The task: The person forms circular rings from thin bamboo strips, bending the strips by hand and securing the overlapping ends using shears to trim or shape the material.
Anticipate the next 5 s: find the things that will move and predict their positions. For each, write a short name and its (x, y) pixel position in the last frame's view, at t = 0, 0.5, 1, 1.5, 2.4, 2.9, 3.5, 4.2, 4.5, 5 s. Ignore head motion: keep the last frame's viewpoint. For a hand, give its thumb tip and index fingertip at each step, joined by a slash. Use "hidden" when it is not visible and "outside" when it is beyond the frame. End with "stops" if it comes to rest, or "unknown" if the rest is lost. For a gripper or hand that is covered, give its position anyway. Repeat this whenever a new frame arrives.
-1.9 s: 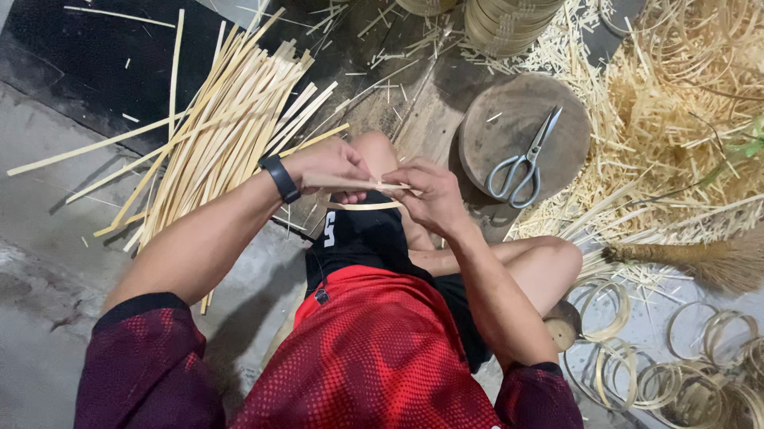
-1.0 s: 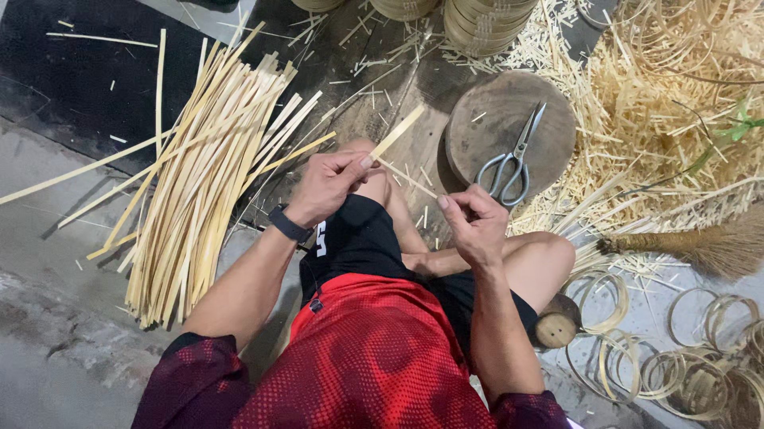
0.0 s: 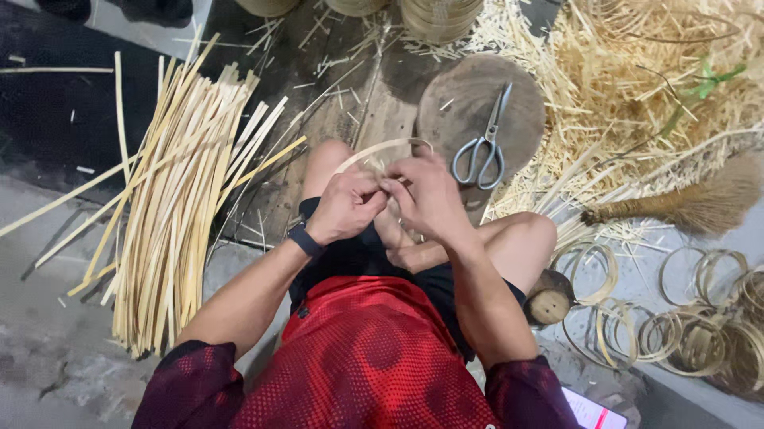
pale bamboo ring: (384, 161) (456, 219) (411, 158) (471, 247) (463, 245) (447, 156) (441, 239) (398, 229) (403, 235) (374, 169)
thin bamboo binding strip: (388, 181) (442, 167) (413, 185) (405, 226) (417, 221) (411, 196) (406, 178) (410, 176) (396, 168) (362, 172)
left hand: (385, 193)/(390, 190) (427, 231)/(430, 240) (404, 201)/(416, 191) (435, 251)/(447, 247) (433, 248)/(437, 256) (419, 190)/(421, 167) (397, 195)/(405, 194) (414, 175)/(416, 186) (416, 180)/(415, 190) (358, 170)/(358, 161)
right hand: (388, 184)/(392, 171) (426, 161)/(425, 163) (422, 196)/(426, 181) (415, 210)/(413, 222) (412, 184)/(402, 188) (430, 184)/(419, 181) (417, 185)/(421, 182) (432, 185)/(436, 176) (420, 203)/(417, 191) (377, 173)/(368, 189)

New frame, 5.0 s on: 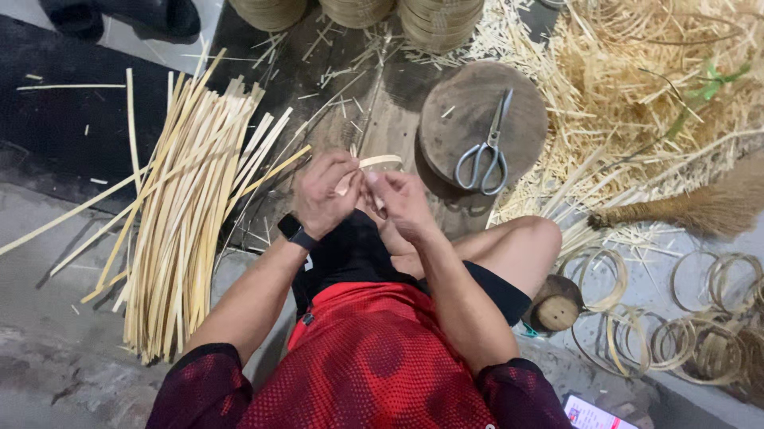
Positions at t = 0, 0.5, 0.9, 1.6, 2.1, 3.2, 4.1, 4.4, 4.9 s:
metal scissors: (491, 145) (491, 145) (488, 145) (448, 200) (415, 225) (490, 155) (484, 150) stops
pale bamboo ring: (370, 173) (359, 179) (350, 134) (340, 147) (372, 155) (374, 208) (408, 273) (409, 273) (418, 242)
thin bamboo binding strip: (362, 176) (347, 209) (384, 183) (388, 146) (429, 139) (512, 141) stops
left hand: (354, 174)/(353, 165) (335, 178)/(335, 169) (341, 169)/(342, 159) (322, 146)/(327, 145) (368, 169)/(372, 163) (348, 180)/(346, 176) (387, 194)/(386, 234) (380, 193)/(381, 231) (397, 188)/(388, 215)
right hand: (373, 177)/(366, 193) (354, 248)/(369, 253) (466, 171)/(473, 171) (436, 228)/(442, 217) (406, 242)/(428, 234) (472, 182)/(485, 176) (391, 241)/(394, 235) (395, 235)/(395, 227) (455, 189)/(452, 215)

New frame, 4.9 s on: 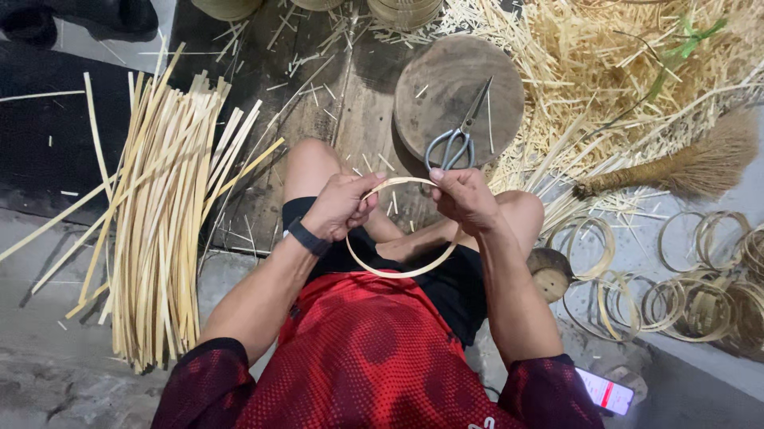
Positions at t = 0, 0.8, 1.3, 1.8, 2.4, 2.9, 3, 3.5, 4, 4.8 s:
pale bamboo ring: (402, 228) (407, 220) (414, 214) hidden hidden hidden hidden hidden hidden hidden
yellow bendable bamboo strip: hidden hidden hidden hidden hidden (241, 206) (218, 197) (265, 225) (329, 197) (309, 216)
thin bamboo binding strip: (489, 122) (489, 122) (489, 122) (489, 122) (492, 112) (475, 132) (454, 154) (430, 131) (396, 162) (332, 219)
left hand: (378, 174)/(370, 202) (395, 161)/(395, 178) (391, 159)/(393, 167) (337, 163)/(339, 156) (208, 243)/(195, 250) (193, 264)/(186, 270) (170, 265)/(165, 271) (222, 252)/(220, 245) (182, 257)/(179, 254) (303, 182)/(297, 200)
right hand: (438, 171)/(437, 198) (435, 165)/(432, 189) (450, 157)/(450, 183) (467, 145)/(462, 155) (492, 120)/(499, 121) (474, 134)/(475, 134) (456, 144)/(448, 155) (394, 149)/(390, 146) (477, 116)/(496, 98) (343, 199)/(309, 195)

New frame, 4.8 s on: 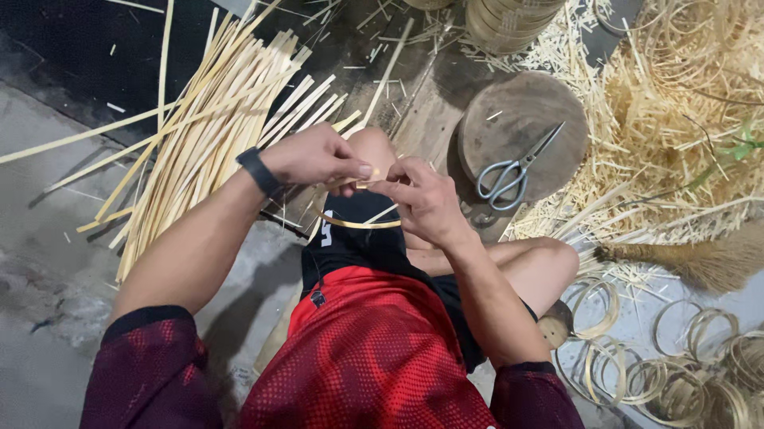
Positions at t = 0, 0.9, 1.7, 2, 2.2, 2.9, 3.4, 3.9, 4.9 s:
yellow bendable bamboo strip: (364, 205) (372, 205) (367, 206) (405, 152) (416, 148) (445, 194) (419, 171) (477, 246) (442, 172)
thin bamboo binding strip: (382, 214) (401, 223) (391, 246) (425, 184) (431, 186) (426, 201) (440, 228) (453, 226) (457, 206)
left hand: (370, 171)/(355, 186) (234, 139)/(211, 121) (392, 196)/(384, 209) (387, 171)/(390, 178) (395, 172)/(403, 172) (418, 205)/(423, 213) (421, 198)/(426, 192) (448, 250)/(457, 253) (438, 210)/(451, 200)
right hand: (401, 199)/(373, 186) (414, 191)/(415, 190) (404, 203)/(399, 195) (444, 195)/(430, 181) (437, 187)/(440, 184) (430, 181)/(432, 183) (441, 213)/(437, 206) (431, 187)/(432, 197) (441, 214)/(448, 206)

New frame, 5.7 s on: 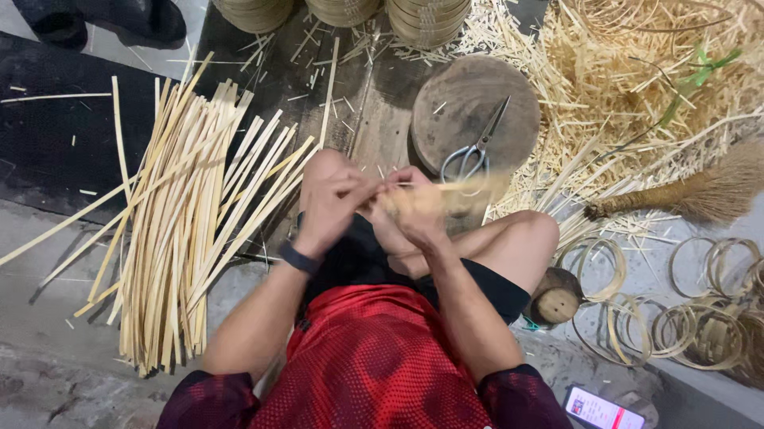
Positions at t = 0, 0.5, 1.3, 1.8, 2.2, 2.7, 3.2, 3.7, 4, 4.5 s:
metal scissors: (477, 148) (477, 148) (477, 148) (477, 148) (477, 148) (477, 148) (477, 148) (477, 148) (481, 140) (440, 192)
yellow bendable bamboo strip: (439, 194) (406, 224) (377, 218) (380, 232) (389, 245) (378, 176) (357, 184) (348, 156) (357, 166) (341, 140)
thin bamboo binding strip: hidden hidden hidden hidden hidden hidden hidden (346, 187) (363, 172) (356, 154)
left hand: (374, 188)/(383, 176) (379, 187)/(381, 186) (396, 188)/(405, 186) (398, 183)/(404, 198) (402, 191)/(404, 202) (339, 164)/(335, 163) (327, 206)/(332, 192) (329, 186)/(330, 172) (336, 173)/(347, 170) (338, 165)/(338, 163)
right hand: (389, 188)/(389, 181) (396, 196)/(394, 181) (410, 189)/(415, 188) (409, 201)/(411, 200) (406, 213)/(407, 204) (456, 180)/(446, 184) (344, 194)/(342, 207) (410, 189)/(399, 198) (457, 167)/(489, 163) (428, 230)/(434, 220)

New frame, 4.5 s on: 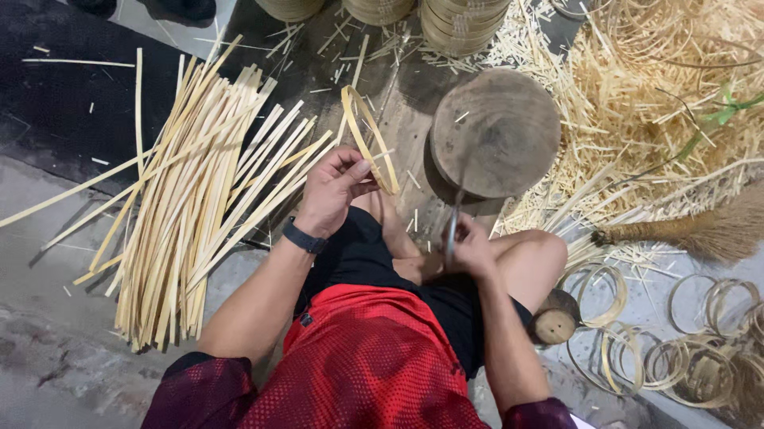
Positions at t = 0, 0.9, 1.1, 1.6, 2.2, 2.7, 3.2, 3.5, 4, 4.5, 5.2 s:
metal scissors: (457, 203) (425, 225) (426, 225) (506, 155) (512, 146) stops
yellow bendable bamboo strip: (369, 139) (401, 146) (402, 145) (389, 185) (427, 265) (447, 265) (445, 212) (439, 211) hidden hidden hidden
thin bamboo binding strip: (382, 155) (407, 164) hidden hidden hidden hidden hidden hidden hidden hidden hidden
left hand: (362, 164)/(363, 162) (389, 170)/(392, 166) (392, 167)/(395, 165) (365, 161)/(376, 160) (416, 169)/(428, 195) (429, 152)/(419, 202) (420, 155)/(421, 168) (417, 149)/(402, 168) (297, 188)/(277, 160) (238, 181)/(223, 176) (327, 210)/(331, 206)
right hand: (439, 239)/(445, 230) (416, 245)/(438, 243) (416, 243)/(441, 251) (481, 176)/(490, 179) (422, 210)/(427, 198) (435, 206)/(436, 199) (518, 196)/(494, 202) (504, 194)/(478, 200) (575, 177)/(580, 156) (455, 217)/(447, 213) (482, 178)/(484, 170)

